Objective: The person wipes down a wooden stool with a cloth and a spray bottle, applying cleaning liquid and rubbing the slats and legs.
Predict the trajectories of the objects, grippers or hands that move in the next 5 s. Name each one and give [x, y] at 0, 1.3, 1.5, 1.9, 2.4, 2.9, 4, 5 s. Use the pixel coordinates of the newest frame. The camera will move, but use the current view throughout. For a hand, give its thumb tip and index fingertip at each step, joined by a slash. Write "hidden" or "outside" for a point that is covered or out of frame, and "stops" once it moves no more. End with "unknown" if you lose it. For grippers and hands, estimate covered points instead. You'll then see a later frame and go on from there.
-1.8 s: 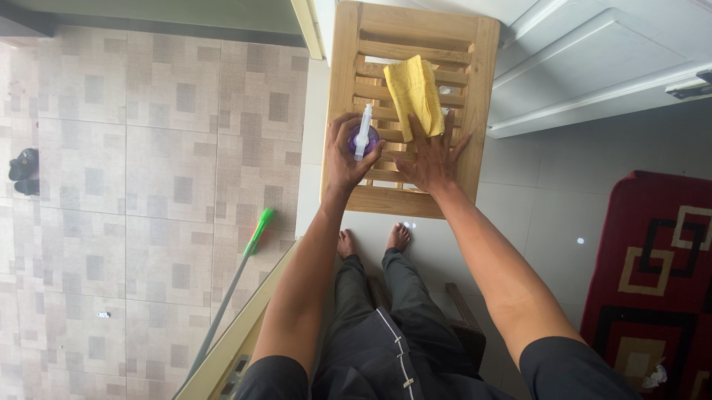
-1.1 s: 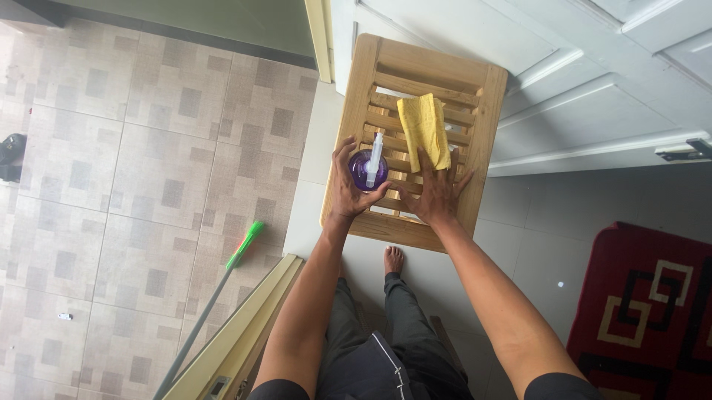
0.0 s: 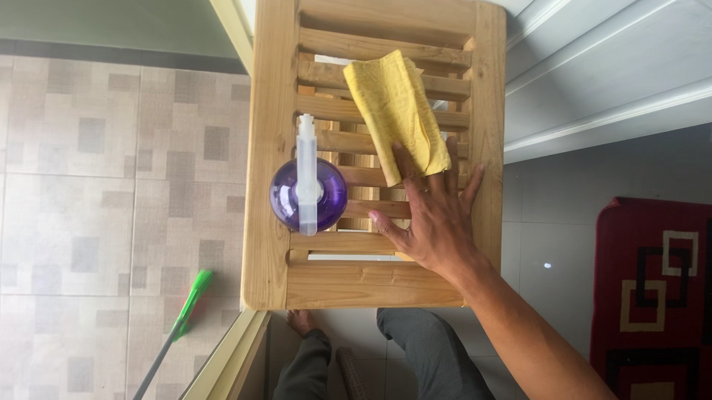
purple spray bottle: [308, 193] [308, 193] [308, 193] [287, 149] [286, 158] [284, 179] [283, 177] [302, 161]
yellow cloth: [397, 116] [397, 116] [398, 113] [383, 68] [431, 221] [433, 98] [392, 81] [424, 106]
left hand: [374, 370]/[368, 362] [401, 244]/[388, 181] [369, 224]/[357, 192] [346, 162]/[254, 109] [339, 166]/[267, 119] [300, 164]/[261, 135] [335, 184]/[259, 139] [349, 170]/[265, 124]
right hand: [372, 223]/[400, 155] [380, 225]/[395, 148] [362, 208]/[411, 147] [372, 151]/[378, 109] [450, 264]/[465, 237] [418, 150]/[426, 95] [420, 132]/[383, 82] [426, 160]/[430, 111]

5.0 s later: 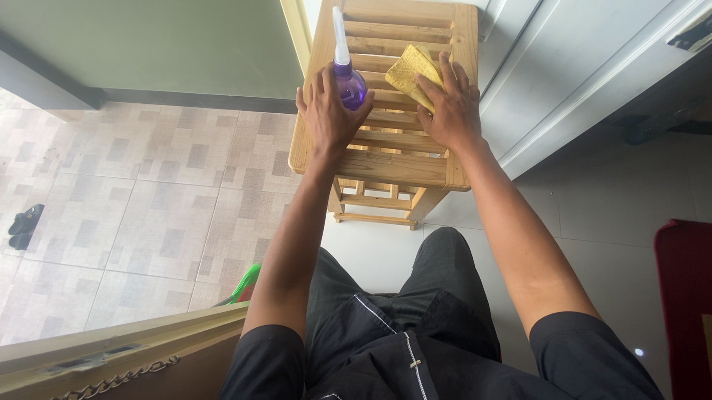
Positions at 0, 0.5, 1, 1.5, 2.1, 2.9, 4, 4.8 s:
purple spray bottle: [348, 82] [344, 81] [344, 81] [342, 83] [337, 83] [340, 76] [338, 68] [346, 69]
yellow cloth: [416, 74] [452, 88] [424, 117] [397, 118] [399, 133] [424, 46] [378, 156] [446, 160]
left hand: [372, 97]/[334, 63] [367, 93]/[332, 64] [367, 94]/[334, 63] [370, 96]/[331, 58] [369, 97]/[332, 60] [371, 103]/[343, 51] [372, 93]/[341, 47] [375, 94]/[346, 45]
right hand: [421, 110]/[420, 77] [446, 124]/[455, 98] [432, 152]/[428, 128] [380, 149]/[394, 103] [372, 127]/[380, 88] [417, 72]/[424, 37] [375, 185]/[376, 154] [455, 185]/[447, 157]

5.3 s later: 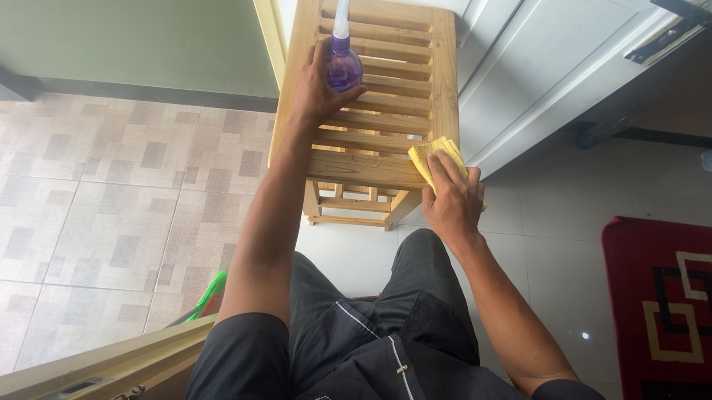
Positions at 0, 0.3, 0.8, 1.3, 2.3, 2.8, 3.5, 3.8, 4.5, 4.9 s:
purple spray bottle: [343, 63] [339, 63] [326, 104] [331, 106] [330, 107] [324, 103] [336, 114] [334, 112] [333, 116] [328, 113]
yellow cloth: [437, 162] [439, 162] [438, 164] [440, 164] [432, 93] [379, 137] [414, 120] [411, 122] [405, 132] [410, 149]
left hand: [364, 90]/[336, 39] [365, 88]/[335, 43] [358, 128]/[323, 84] [360, 130]/[326, 90] [361, 129]/[324, 87] [358, 122]/[318, 90] [361, 139]/[328, 88] [355, 122]/[327, 90] [354, 121]/[326, 92] [344, 114]/[318, 90]
right hand: [431, 189]/[431, 157] [430, 189]/[432, 156] [429, 185]/[432, 156] [431, 179]/[434, 156] [424, 121]/[431, 93] [375, 162]/[373, 138] [399, 143]/[404, 120] [396, 149]/[405, 119] [405, 156]/[396, 134] [414, 177]/[400, 161]

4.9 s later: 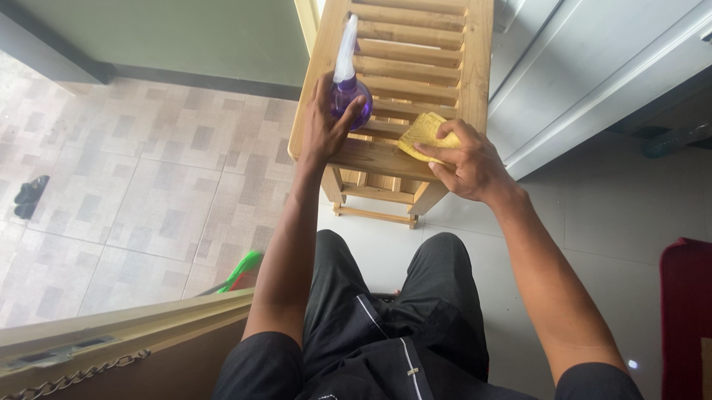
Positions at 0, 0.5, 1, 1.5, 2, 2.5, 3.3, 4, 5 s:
purple spray bottle: [349, 97] [350, 94] [347, 97] [347, 93] [347, 95] [346, 97] [369, 111] [385, 158] [412, 211]
yellow cloth: [429, 138] [388, 159] [542, 118] [433, 138] [474, 115] [418, 72] [347, 89] [336, 96] [352, 125]
left hand: [364, 98]/[341, 73] [363, 98]/[340, 68] [365, 102]/[340, 74] [364, 100]/[338, 69] [364, 99]/[339, 73] [357, 99]/[342, 76] [373, 116]/[369, 90] [323, 114]/[309, 101] [363, 148]/[363, 150]
right hand: [431, 167]/[418, 150] [386, 193]/[374, 170] [519, 151]/[530, 117] [433, 169]/[422, 148] [472, 146]/[461, 122] [411, 99]/[416, 80] [360, 133]/[358, 82] [387, 129]/[381, 136] [410, 174]/[393, 142]

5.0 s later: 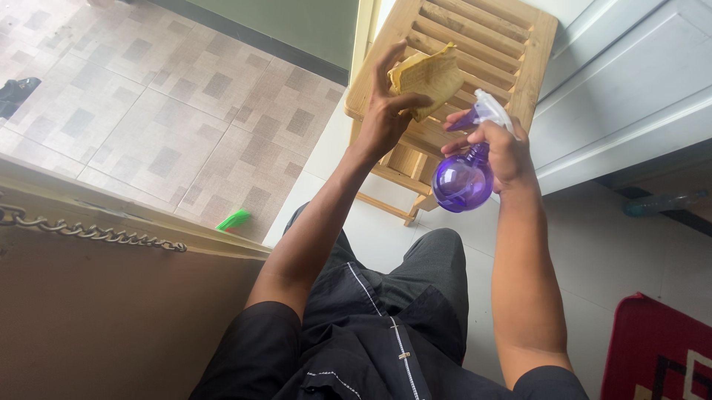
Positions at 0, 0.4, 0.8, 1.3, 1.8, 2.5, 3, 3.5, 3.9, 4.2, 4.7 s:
purple spray bottle: [467, 172] [467, 169] [468, 182] [465, 180] [459, 178] [454, 176] [452, 178] [451, 181] stops
yellow cloth: [428, 80] [428, 81] [407, 66] [394, 33] [424, 80] [406, 66] [407, 18] [396, 97] [429, 123] [394, 75] [385, 105]
left hand: [429, 107]/[432, 106] [422, 108]/[432, 101] [402, 92]/[412, 90] [387, 53]/[382, 22] [404, 101]/[423, 87] [388, 86]/[404, 77] [387, 44]/[405, 35] [388, 129]/[401, 115] [418, 154]/[430, 136] [383, 111]/[396, 90] [390, 141]/[397, 117]
right hand: [480, 133]/[467, 104] [479, 134]/[460, 114] [483, 148]/[478, 125] [479, 148]/[469, 136] [471, 149]/[461, 135] [463, 151]/[458, 134] [462, 148]/[459, 130] [462, 152]/[460, 135] [460, 154]/[456, 137] [463, 156]/[463, 136] [461, 156]/[465, 132]

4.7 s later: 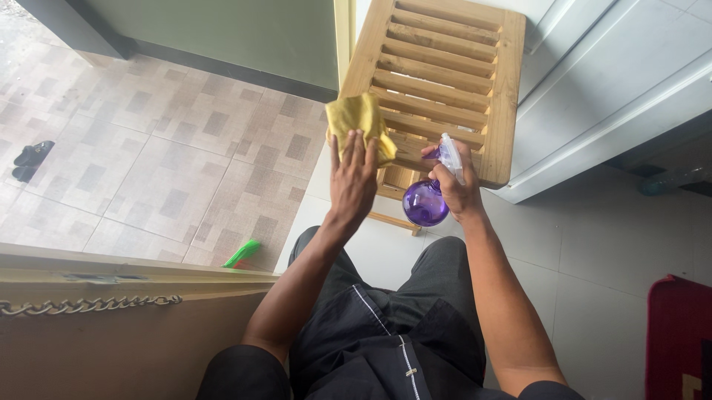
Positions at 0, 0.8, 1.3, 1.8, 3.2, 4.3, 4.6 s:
purple spray bottle: [429, 193] [450, 197] [481, 220] [482, 222] [476, 224] [491, 209] [465, 188]
yellow cloth: [358, 127] [361, 115] [388, 125] [458, 150] [375, 58] [414, 57] [389, 82]
left hand: [369, 160]/[371, 136] [373, 143]/[373, 123] [398, 151]/[396, 138] [450, 175]/[459, 155] [376, 89]/[382, 66] [402, 83]/[415, 69] [395, 120]/[397, 97]
right hand: [438, 166]/[439, 141] [461, 170]/[466, 137] [494, 191]/[487, 167] [497, 200]/[486, 176] [484, 203]/[513, 161] [501, 182]/[486, 163] [470, 154]/[457, 142]

